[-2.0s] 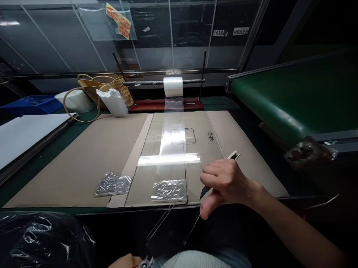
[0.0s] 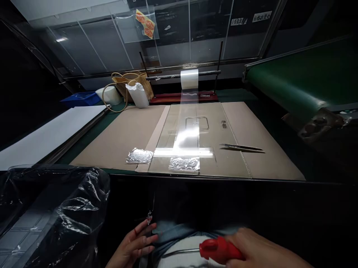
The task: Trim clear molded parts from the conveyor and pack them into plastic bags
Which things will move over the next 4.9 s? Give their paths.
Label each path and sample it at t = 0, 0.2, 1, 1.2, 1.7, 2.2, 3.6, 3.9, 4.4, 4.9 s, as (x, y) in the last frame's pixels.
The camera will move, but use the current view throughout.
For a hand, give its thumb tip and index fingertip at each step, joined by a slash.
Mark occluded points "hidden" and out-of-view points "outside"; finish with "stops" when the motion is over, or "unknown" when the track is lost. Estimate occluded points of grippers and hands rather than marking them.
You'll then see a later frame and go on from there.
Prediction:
trimming knife: (242, 148) (242, 148) (242, 148) (242, 148) (242, 148) (242, 148) (239, 146) (217, 171) (215, 183) (216, 189)
clear molded case: (145, 242) (152, 234) (187, 208) (197, 209) (192, 205) (203, 197) (183, 185) (188, 187) (191, 199) (194, 201)
clear molded case: (152, 205) (159, 198) (188, 171) (208, 170) (232, 185) (235, 192) (241, 129) stops
left hand: (148, 233)/(151, 219) (159, 233)/(158, 213) (178, 213)/(192, 188) (177, 219)/(205, 200) (200, 223)/(196, 184) (209, 206)/(204, 179) (185, 189)/(183, 169) (188, 190)/(187, 169) (195, 209)/(192, 180) (197, 212)/(193, 183)

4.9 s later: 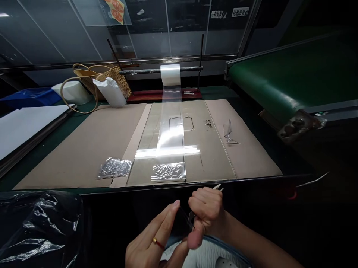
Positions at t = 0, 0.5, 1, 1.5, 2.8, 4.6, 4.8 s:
trimming knife: (205, 203) (199, 213) (193, 155) (190, 150) (207, 206) (251, 214) (225, 215)
clear molded case: (180, 223) (179, 208) (169, 159) (169, 158) (168, 167) stops
clear molded case: (228, 131) (228, 131) (228, 131) (228, 131) (192, 210) (204, 214) (194, 222)
left hand: (184, 239)/(178, 207) (180, 223)/(167, 185) (166, 179)/(172, 174) (163, 182)/(170, 176) (191, 227)/(187, 198) (207, 231)/(207, 204) (197, 235)/(194, 206)
right hand: (188, 252)/(200, 220) (183, 231)/(177, 196) (176, 162)/(174, 151) (178, 157)/(177, 143) (202, 214)/(201, 227) (224, 264)/(227, 217) outside/(213, 221)

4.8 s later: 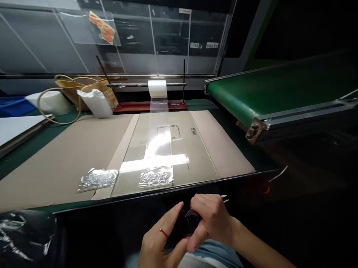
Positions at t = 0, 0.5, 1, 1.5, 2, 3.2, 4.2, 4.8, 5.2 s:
trimming knife: (206, 206) (203, 211) (201, 211) (195, 209) (182, 141) (168, 162) (182, 162) (176, 152) (174, 141)
clear molded case: (182, 223) (182, 230) (180, 226) (171, 205) (156, 143) stops
clear plastic film strip: (159, 136) (159, 136) (159, 136) (159, 136) (159, 136) (153, 131) (154, 129) (154, 128) (155, 124)
plastic-wrapped packet of clear parts: (156, 178) (156, 178) (156, 178) (156, 178) (155, 181) (147, 181) (91, 176) (88, 177) (88, 177)
left hand: (184, 234)/(181, 205) (184, 245)/(180, 216) (182, 243)/(177, 212) (171, 217)/(168, 191) (153, 188)/(158, 179) (150, 187)/(156, 177) (113, 188)/(116, 181) (135, 158)/(137, 157) (146, 158)/(149, 153)
right hand: (191, 259)/(198, 218) (191, 259)/(195, 225) (191, 246)/(197, 224) (178, 229)/(172, 203) (166, 146)/(164, 139) (156, 170)/(151, 173) (169, 168)/(167, 166) (166, 151)/(170, 155) (169, 138)/(170, 143)

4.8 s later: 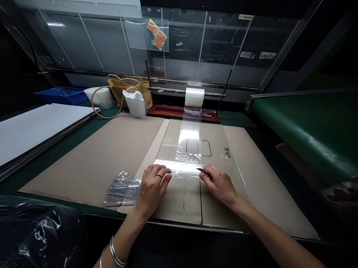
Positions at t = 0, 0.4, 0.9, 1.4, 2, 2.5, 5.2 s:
trimming knife: (213, 177) (212, 162) (223, 180) (200, 191) (200, 189) (215, 191) hidden
clear molded case: (189, 157) (189, 160) (192, 187) (185, 202) (186, 201) (186, 202) hidden
clear plastic film strip: (190, 141) (191, 136) (192, 147) (189, 151) (189, 149) (189, 149) (214, 139)
left hand: (169, 175)/(171, 174) (179, 177)/(183, 172) (185, 196)/(192, 189) (183, 213)/(191, 205) (184, 211)/(191, 203) (180, 211)/(189, 204) (189, 168)/(193, 171)
right hand: (202, 174)/(204, 179) (206, 159)/(205, 162) (222, 181)/(215, 176) (191, 194)/(184, 194) (193, 193)/(186, 194) (206, 191)/(197, 193) unknown

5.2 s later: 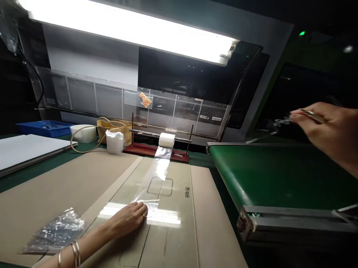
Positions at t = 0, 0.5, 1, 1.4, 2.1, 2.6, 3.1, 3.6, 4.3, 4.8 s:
trimming knife: hidden (235, 86) (203, 63) (195, 71) (225, 92) (211, 90) (166, 208) (146, 259) stops
pair of clear molded cases joined by a runner: hidden (204, 72) (168, 35) (164, 45) (124, 40) (121, 53) (77, 176) outside outside outside
clear plastic film strip: (158, 179) (129, 196) stops
left hand: (142, 210)/(146, 214) (125, 246)/(128, 250) unknown

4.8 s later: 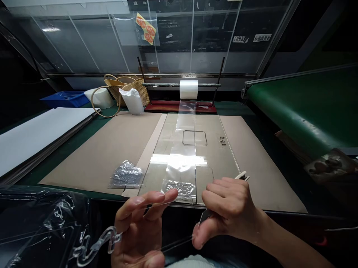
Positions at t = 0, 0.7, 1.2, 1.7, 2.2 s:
pair of clear molded cases joined by a runner: (100, 244) (104, 233) (106, 236) (96, 261) (94, 256)
left hand: (158, 250)/(142, 200) (154, 262)/(147, 199) outside/(148, 203) outside/(136, 219) outside/(143, 214)
right hand: (190, 252)/(221, 216) (184, 258)/(223, 220) (191, 265)/(228, 218) (189, 262)/(221, 216) outside/(225, 223)

